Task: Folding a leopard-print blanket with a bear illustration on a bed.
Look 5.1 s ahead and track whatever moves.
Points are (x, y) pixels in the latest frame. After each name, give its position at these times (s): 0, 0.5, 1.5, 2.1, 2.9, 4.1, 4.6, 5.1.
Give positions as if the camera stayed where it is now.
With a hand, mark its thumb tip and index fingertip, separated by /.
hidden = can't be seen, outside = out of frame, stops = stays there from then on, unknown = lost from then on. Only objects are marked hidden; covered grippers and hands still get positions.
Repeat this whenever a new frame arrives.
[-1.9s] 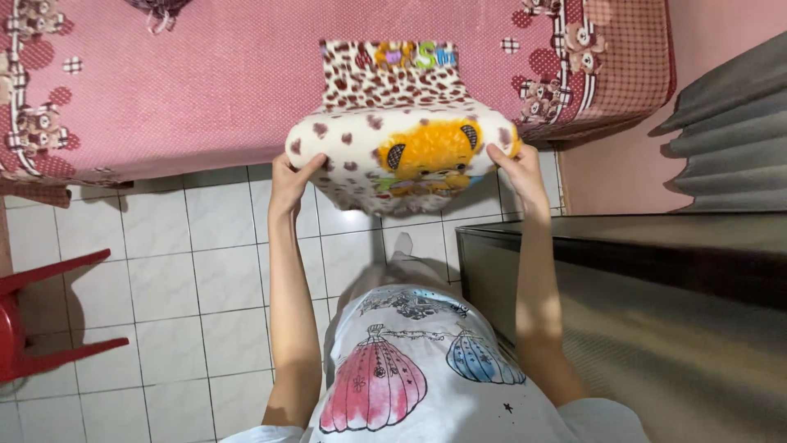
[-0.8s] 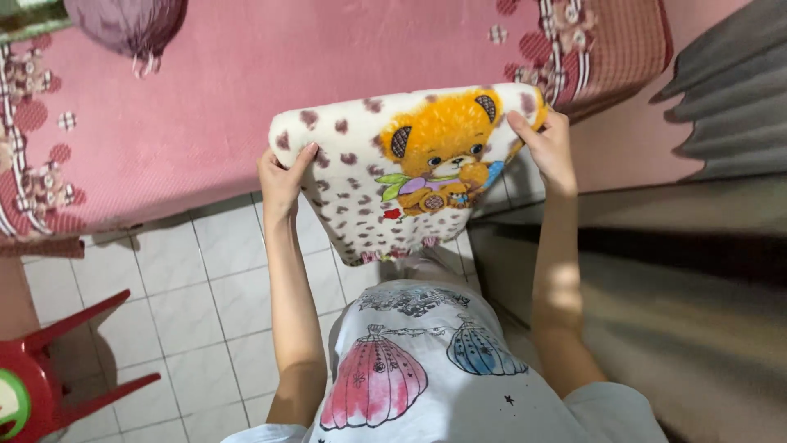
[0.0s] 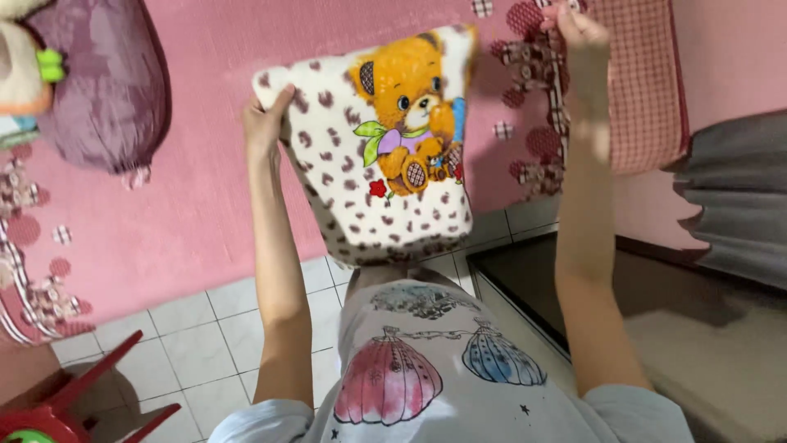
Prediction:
leopard-print bear blanket: (375, 145) (373, 174) (377, 171) (379, 153) (381, 157) (387, 173) stops
left hand: (290, 90)/(288, 101) (285, 91)/(289, 95) (285, 78)/(291, 85) (331, 197)/(322, 202) (310, 238)/(297, 243) (358, 71)/(345, 52) (387, 119)/(369, 98) (314, 181)/(292, 173)
right hand: (567, 11)/(547, 16) (448, 45)/(442, 55) (414, 40)/(411, 52) (437, 161)/(436, 177) (465, 202)/(468, 194) (387, 76)/(383, 52) (400, 113)/(402, 88) (460, 140)/(470, 120)

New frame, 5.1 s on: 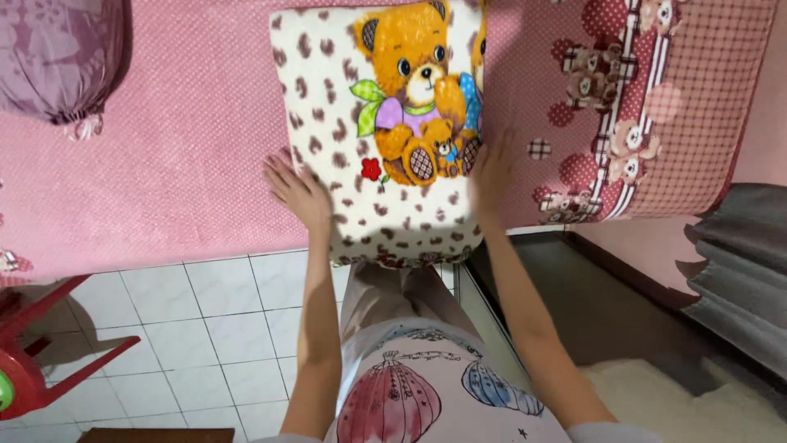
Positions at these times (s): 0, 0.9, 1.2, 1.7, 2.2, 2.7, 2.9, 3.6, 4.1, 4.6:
leopard-print bear blanket: (387, 129) (387, 129) (387, 129) (391, 141) (396, 127) (405, 199) (411, 213) outside (408, 15) (409, 16)
left hand: (303, 165)/(278, 150) (368, 233)/(343, 227) (306, 245)/(283, 250) (316, 181)/(300, 171) (330, 160)/(317, 153) (320, 242)/(314, 221) (320, 255)/(317, 238) outside (336, 83)/(331, 74) (330, 15)/(305, 27)
right hand: (480, 147)/(497, 126) (411, 240)/(423, 218) (455, 228)/(469, 212) (466, 160)/(479, 151) (474, 140)/(470, 142) (511, 230)/(508, 211) (538, 207)/(529, 202) outside (500, 61)/(504, 69) (492, 27)/(512, 17)

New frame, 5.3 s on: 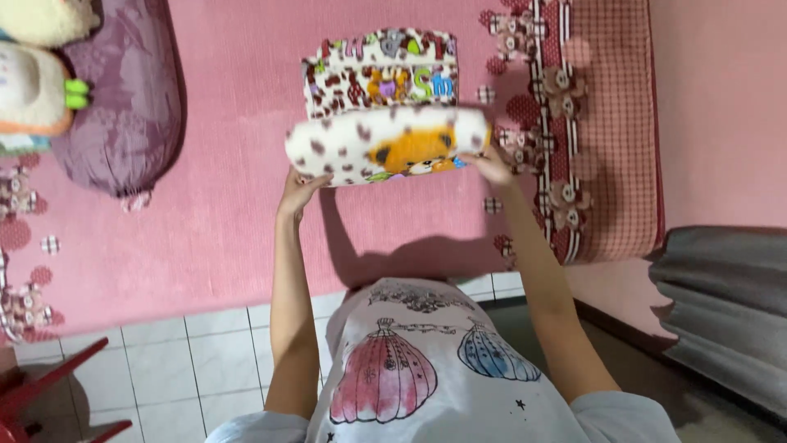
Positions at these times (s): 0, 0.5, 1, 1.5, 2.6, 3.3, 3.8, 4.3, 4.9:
leopard-print bear blanket: (386, 117) (378, 142) (388, 171) (394, 163) stops
left hand: (330, 178)/(314, 158) (311, 253)/(320, 245) (340, 256)/(321, 245) (348, 246)/(344, 241) (341, 112)/(335, 82) (331, 106)/(320, 84) (376, 187)/(358, 170) (336, 242)/(319, 225) (352, 187)/(335, 167)
right hand: (459, 151)/(464, 134) (459, 233)/(458, 224) (458, 249)/(463, 235) (458, 238)/(459, 240) (436, 92)/(442, 70) (430, 84)/(437, 78) (422, 177)/(431, 159) (451, 238)/(461, 221) (424, 183)/(425, 161)

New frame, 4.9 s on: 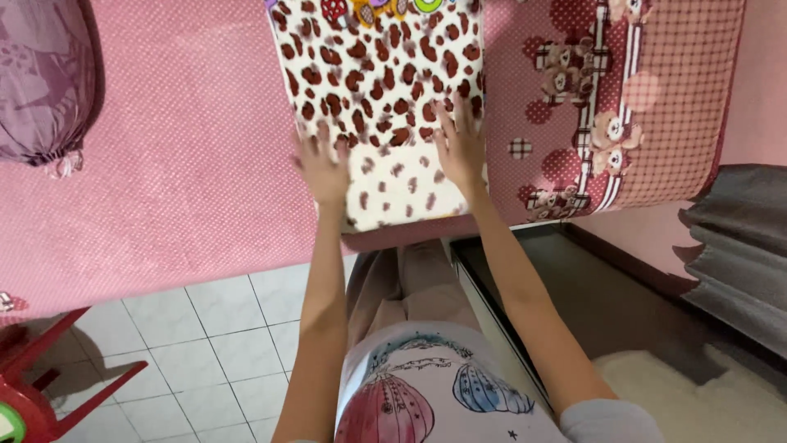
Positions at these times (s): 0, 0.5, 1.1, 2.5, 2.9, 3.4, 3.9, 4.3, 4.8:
left hand: (344, 142)/(320, 118) (396, 108)/(390, 76) (381, 64)/(366, 36) outside (323, 39)/(337, 2) (374, 10)/outside (352, 17)/(347, 15) (372, 34)/(328, 21) (395, 81)/(367, 95)
right hand: (433, 133)/(435, 103) (409, 110)/(408, 79) (391, 68)/(399, 30) outside outside (412, 26)/outside outside outside (399, 14)/outside

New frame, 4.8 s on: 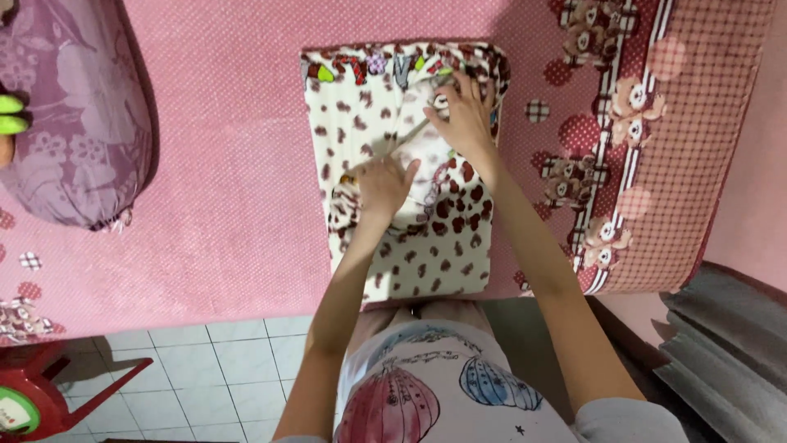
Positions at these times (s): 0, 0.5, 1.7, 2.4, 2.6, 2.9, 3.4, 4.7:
leopard-print bear blanket: (406, 170) (408, 168) (417, 176) (423, 169) (428, 170) (433, 173) (435, 171) (419, 170)
left hand: (415, 166)/(387, 169) (371, 168)/(362, 170) (378, 204)/(366, 197) (373, 240)/(369, 238) (374, 249)/(371, 244) (370, 248)/(369, 242) (357, 244)/(356, 238) (412, 103)/(411, 104)
right hand: (425, 112)/(438, 94) (427, 157)/(477, 119) (423, 184)/(419, 175) (403, 126)/(393, 119) (377, 175)/(366, 167) (371, 211)/(357, 199) (373, 196)/(367, 190) (491, 93)/(488, 82)

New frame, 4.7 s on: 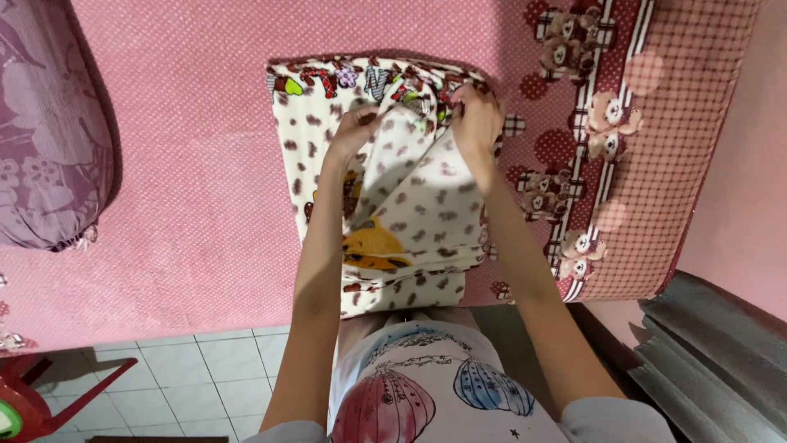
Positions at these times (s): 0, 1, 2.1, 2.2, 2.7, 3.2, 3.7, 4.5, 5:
left hand: (384, 113)/(383, 113) (300, 92)/(307, 75) (318, 152)/(303, 146) (339, 163)/(327, 154) (431, 247)/(433, 214) (433, 242)/(432, 212) (366, 211)/(364, 187) (311, 113)/(292, 99) (309, 100)/(311, 76)
right hand: (463, 105)/(459, 95) (464, 61)/(472, 52) (473, 73)/(502, 45) (480, 100)/(511, 76) (479, 208)/(484, 202) (496, 211)/(505, 198) (473, 144)/(474, 109) (424, 53)/(433, 30) (457, 52)/(465, 42)

